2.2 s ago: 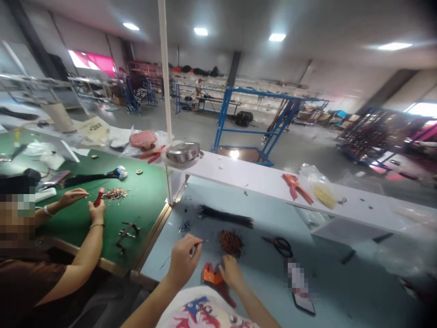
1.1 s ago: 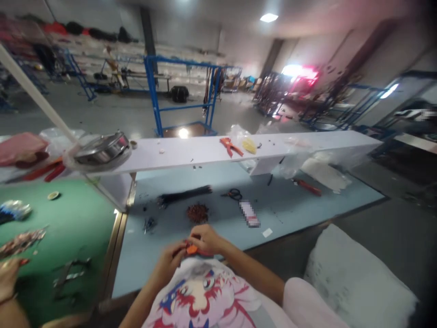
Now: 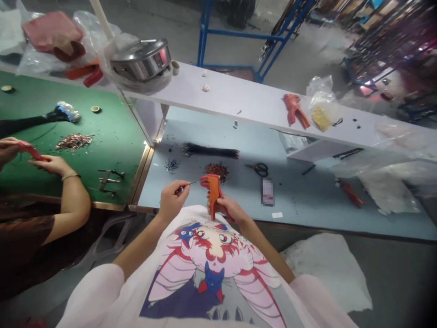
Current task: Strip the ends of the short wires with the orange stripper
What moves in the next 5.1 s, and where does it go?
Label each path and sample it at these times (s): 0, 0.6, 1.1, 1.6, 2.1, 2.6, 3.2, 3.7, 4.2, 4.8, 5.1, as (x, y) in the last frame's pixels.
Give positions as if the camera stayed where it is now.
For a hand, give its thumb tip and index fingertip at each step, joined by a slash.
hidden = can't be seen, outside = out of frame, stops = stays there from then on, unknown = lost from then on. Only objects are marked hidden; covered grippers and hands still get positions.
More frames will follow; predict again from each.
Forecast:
orange wire stripper: (214, 192) (217, 195) (213, 198) (213, 199) (212, 197) (213, 190) (208, 201) (208, 201) (208, 201) (209, 202) (211, 197)
short thin black wire: (179, 190) (181, 192) (177, 197) (177, 197) (181, 196) (179, 196) (181, 196) (181, 203) (155, 196) (179, 190) (182, 188)
left hand: (188, 187)/(190, 186) (194, 189)/(197, 188) (193, 192)/(196, 192) (194, 191)/(196, 191) (194, 191)/(196, 191) (193, 192)/(195, 192) (195, 196)/(196, 197) (198, 202)/(199, 204) (166, 195)/(166, 196) (184, 189)/(184, 190) (188, 188)/(188, 189)
right hand: (215, 200)/(207, 198) (220, 205)/(209, 206) (218, 207)/(209, 211) (212, 215)/(210, 214) (215, 212)/(211, 211) (216, 201)/(217, 193) (212, 195)/(211, 188) (208, 199)/(207, 201) (234, 193)/(231, 192) (214, 211)/(215, 200) (217, 204)/(217, 199)

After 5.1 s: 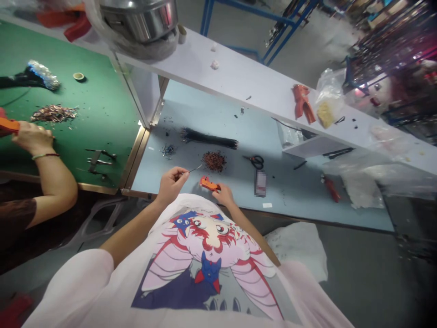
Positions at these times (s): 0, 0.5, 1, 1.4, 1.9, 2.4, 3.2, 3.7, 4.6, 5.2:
orange wire stripper: (210, 185) (213, 174) (213, 176) (215, 178) (218, 178) (222, 169) (228, 174) (228, 181) (229, 183) (236, 163)
short thin black wire: (182, 174) (191, 176) (193, 179) (195, 181) (196, 181) (204, 170) (197, 169) (200, 176) (205, 181) (193, 167)
left hand: (188, 174)/(187, 176) (196, 174)/(195, 177) (201, 178)/(204, 177) (201, 181)/(207, 180) (203, 180)/(208, 180) (209, 171)/(213, 170) (203, 169)/(203, 170) (211, 176)/(208, 175) (216, 184)/(215, 182) (201, 167)/(201, 169)
right hand: (213, 192)/(213, 187) (217, 176)/(205, 179) (216, 179)/(206, 187) (221, 187)/(208, 191) (218, 186)/(211, 191) (216, 170)/(214, 176) (226, 175)/(219, 177) (222, 184)/(214, 191) (228, 191)/(219, 197) (230, 167)/(226, 174)

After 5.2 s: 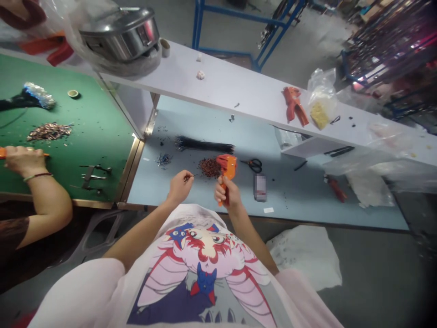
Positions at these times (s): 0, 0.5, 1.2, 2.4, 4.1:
orange wire stripper: (227, 173) (215, 174) (208, 182) (197, 212) (205, 198)
short thin black wire: (186, 178) (164, 175) (149, 183) (199, 204) (165, 181)
left hand: (194, 178)/(194, 179) (171, 175)/(169, 174) (158, 181)/(157, 180) (180, 208)/(181, 204) (173, 180)/(170, 176)
right hand: (223, 176)/(220, 184) (208, 184)/(211, 184) (208, 191)/(210, 186) (221, 204)/(221, 213) (211, 205)/(212, 195)

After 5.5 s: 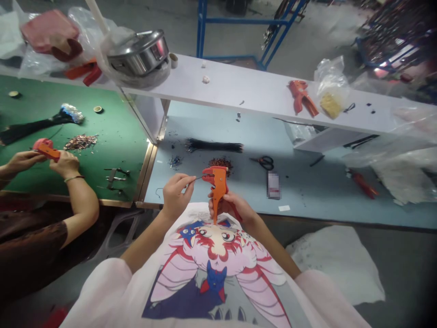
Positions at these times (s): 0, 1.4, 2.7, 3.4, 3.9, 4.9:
orange wire stripper: (218, 187) (218, 190) (224, 180) (216, 197) (210, 196) (216, 196)
short thin black wire: (180, 187) (182, 187) (181, 186) (184, 190) (189, 195) (176, 204)
left hand: (192, 183)/(197, 179) (192, 184)/(197, 180) (194, 181)/(196, 180) (194, 185)/(197, 184) (204, 192)/(207, 191) (169, 205)/(170, 208)
right hand: (222, 195)/(211, 196) (216, 197)/(212, 205) (222, 185)/(217, 191) (218, 199)/(219, 192) (212, 193)/(208, 193) (222, 195)/(222, 199)

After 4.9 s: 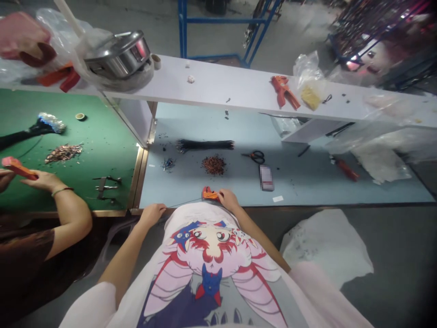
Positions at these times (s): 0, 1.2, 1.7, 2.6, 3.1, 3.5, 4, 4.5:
orange wire stripper: (212, 195) (213, 195) (235, 183) (240, 192) (243, 191) (245, 187) (249, 180) (256, 186)
short thin black wire: (172, 207) (191, 200) (208, 191) (215, 191) (216, 198) (210, 204) (223, 175) (218, 185)
left hand: (165, 209)/(167, 212) (197, 199)/(197, 199) (215, 190)/(213, 189) (222, 188)/(218, 188) (222, 198)/(222, 198) (213, 205)/(215, 202) (232, 173)/(231, 173) (234, 179)/(234, 180)
right hand: (218, 193)/(218, 197) (222, 205)/(220, 193) (237, 194)/(230, 191) (244, 195)/(245, 192) (245, 195)/(247, 194) unknown

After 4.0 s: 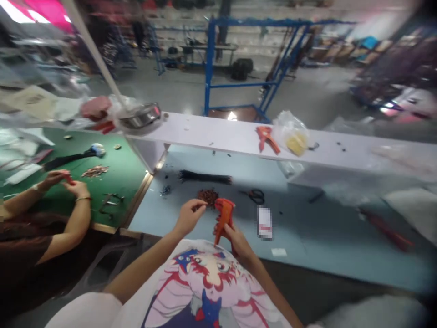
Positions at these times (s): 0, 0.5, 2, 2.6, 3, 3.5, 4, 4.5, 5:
orange wire stripper: (224, 217) (223, 221) (220, 226) (222, 219) (218, 230) (216, 235) (212, 242) stops
short thin black wire: (197, 207) (186, 215) (186, 221) (184, 220) (176, 219) (180, 223) (175, 229) (174, 232) (174, 234)
left hand: (204, 207)/(207, 206) (202, 212)/(203, 213) (202, 216)/(204, 216) (195, 214)/(197, 213) (191, 215)/(194, 216) (196, 222)/(198, 224) (199, 232)/(201, 233) (197, 234)/(200, 236) (196, 239)/(199, 242)
right hand: (224, 223)/(218, 221) (221, 233)/(215, 231) (214, 241)/(215, 252) (221, 228)/(215, 228) (223, 237)/(223, 230) (208, 226)/(203, 218) (210, 229)/(207, 233) (210, 233)/(204, 235) (209, 234)/(208, 232)

